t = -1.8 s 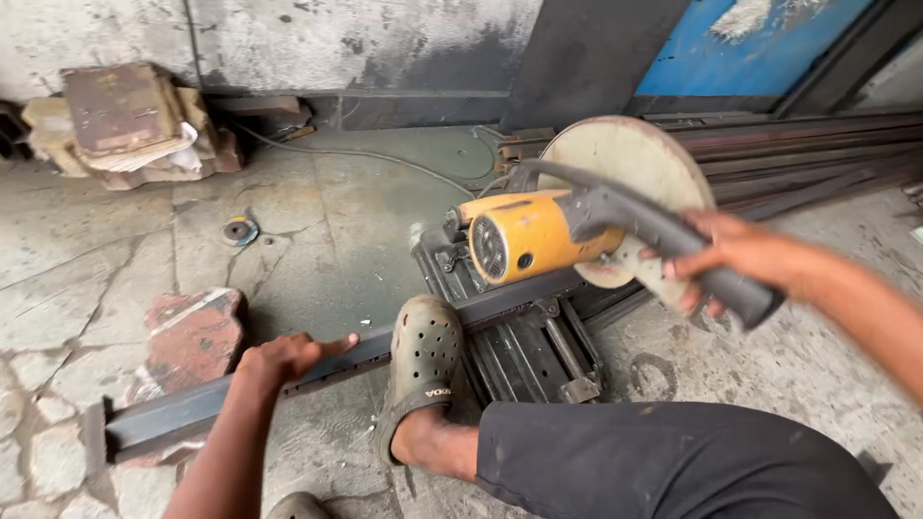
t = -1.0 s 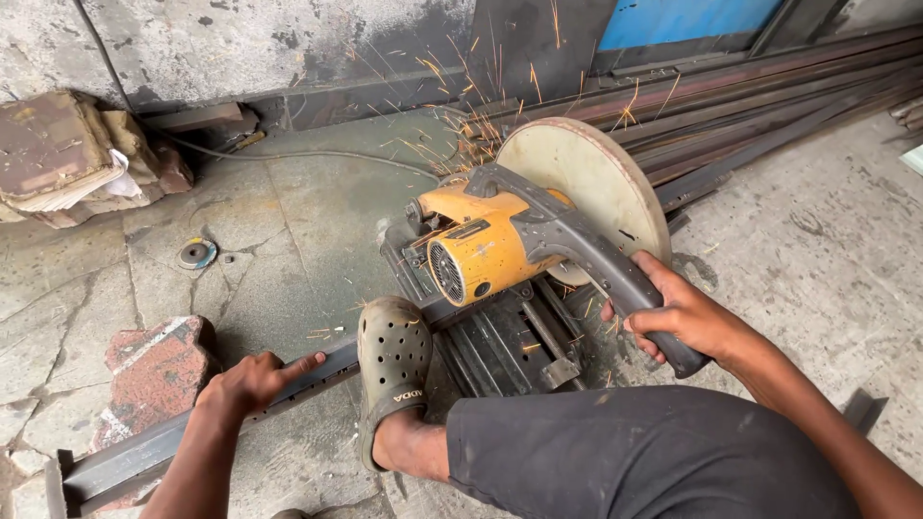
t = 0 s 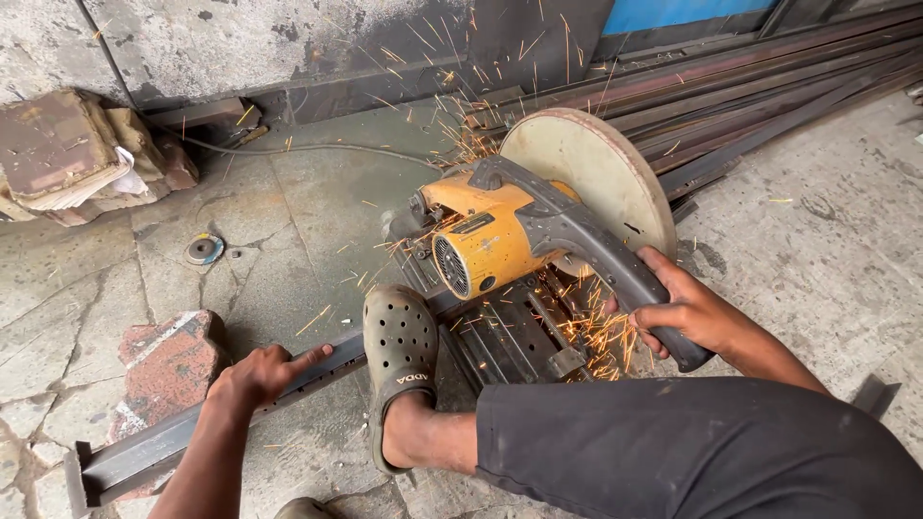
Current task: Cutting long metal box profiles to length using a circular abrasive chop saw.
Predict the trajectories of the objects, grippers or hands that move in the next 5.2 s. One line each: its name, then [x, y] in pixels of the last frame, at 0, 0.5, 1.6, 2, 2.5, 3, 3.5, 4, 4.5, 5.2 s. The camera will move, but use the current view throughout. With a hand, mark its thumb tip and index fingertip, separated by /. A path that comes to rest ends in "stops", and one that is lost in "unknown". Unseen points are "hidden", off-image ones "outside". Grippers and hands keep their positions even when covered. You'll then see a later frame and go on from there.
yellow abrasive chop saw: [538, 223] [537, 227] [538, 233] [536, 234] [534, 236] [533, 238] [532, 242] [530, 245] [539, 250] [548, 183]
grey steel profile length: [314, 371] [315, 370] [323, 368] [322, 367] [321, 364] [321, 365] [322, 363] [320, 363] [322, 366] [354, 340]
left hand: [302, 360]/[328, 353] [301, 366]/[320, 352] [331, 349]/[284, 371] [330, 349]/[287, 369] [331, 347]/[290, 377] [329, 351]/[301, 368] [331, 348]/[295, 377] [331, 347]/[292, 380] [284, 368]/[336, 354] [328, 375]/[314, 328]
right hand: [640, 319]/[632, 249] [637, 324]/[616, 262] [632, 330]/[616, 266] [631, 332]/[614, 269] [627, 334]/[611, 272] [627, 337]/[608, 279] [620, 342]/[605, 291] [619, 350]/[607, 294] [630, 363]/[612, 302] [664, 212]/[658, 157]

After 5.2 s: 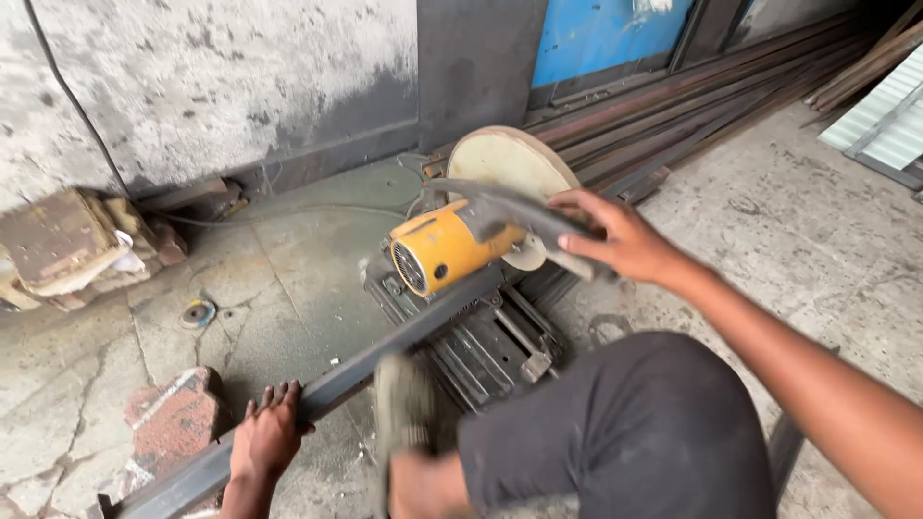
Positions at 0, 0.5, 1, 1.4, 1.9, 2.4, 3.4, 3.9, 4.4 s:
yellow abrasive chop saw: [483, 223] [456, 152] stops
grey steel profile length: [332, 386] [406, 373] [462, 364] [465, 351] [453, 338] [432, 391] [592, 351] [589, 332] [592, 331]
left hand: [311, 423]/[294, 380] [362, 457]/[349, 443] [436, 440]/[425, 416] [457, 428]/[438, 400] unknown
right hand: [563, 241]/[554, 197] [502, 349]/[493, 346] [478, 270]/[471, 268] [475, 262]/[471, 255] [478, 280]/[466, 273] [505, 333]/[497, 319] [639, 419]/[638, 431] [636, 406]/[635, 418] [638, 402]/[638, 420]

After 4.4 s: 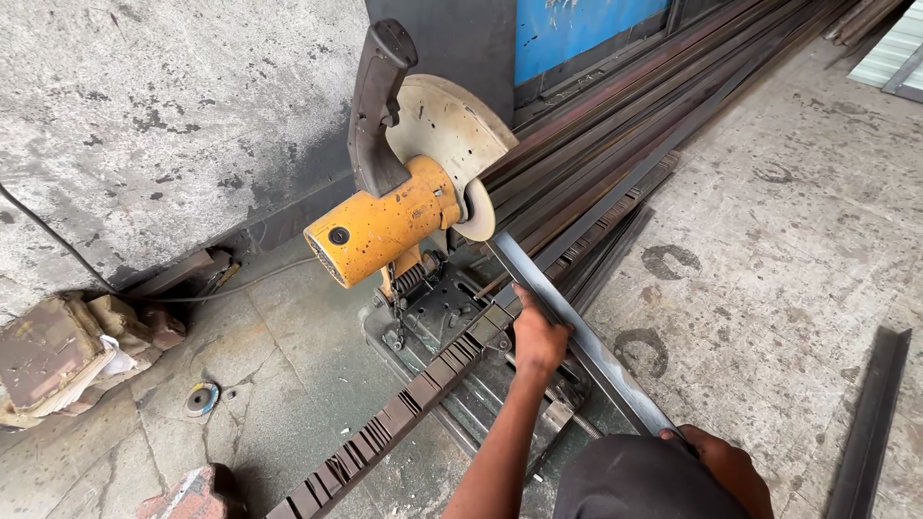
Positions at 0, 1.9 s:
grey steel profile length: [598, 356] [572, 375]
left hand: [564, 322]/[507, 284] [572, 339]/[542, 341]
right hand: [665, 430]/[671, 447] [616, 508]/[609, 488]

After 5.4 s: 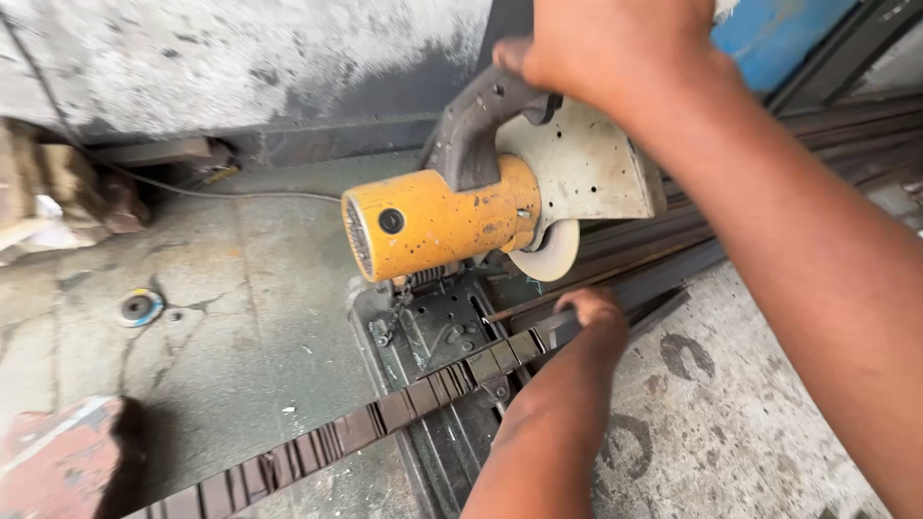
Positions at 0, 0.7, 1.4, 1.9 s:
long grey steel profile stock: [707, 257] [682, 237] [698, 231] [704, 264]
left hand: [604, 321]/[591, 302] [581, 296]/[579, 275] [544, 342]/[534, 325] [602, 305]/[587, 296]
right hand: [502, 50]/[550, 10] [544, 143]/[561, 70] [553, 137]/[574, 61] [550, 135]/[571, 52]

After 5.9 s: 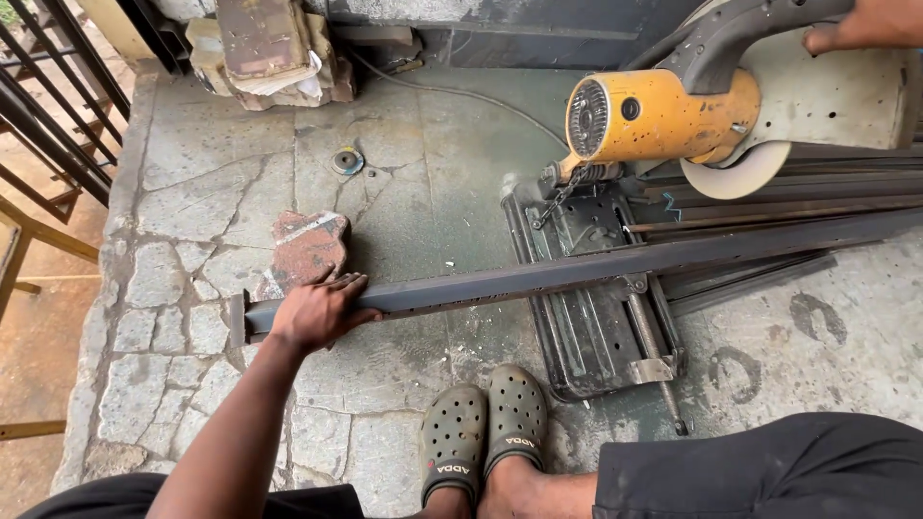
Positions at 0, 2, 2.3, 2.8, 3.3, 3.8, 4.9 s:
yellow abrasive chop saw: [714, 104] hidden [658, 220] [671, 250] [671, 251] [678, 255] [670, 256]
long grey steel profile stock: [808, 235] hidden hidden outside stops
grey steel profile length: [461, 290] [443, 293] [448, 289] [430, 304] [425, 306] [418, 304] [418, 302]
left hand: [380, 321]/[362, 277] [345, 300]/[343, 290] [342, 295]/[347, 281] [357, 311]/[349, 292] [356, 314]/[347, 296] [349, 316]/[349, 291] [354, 313]/[349, 288]

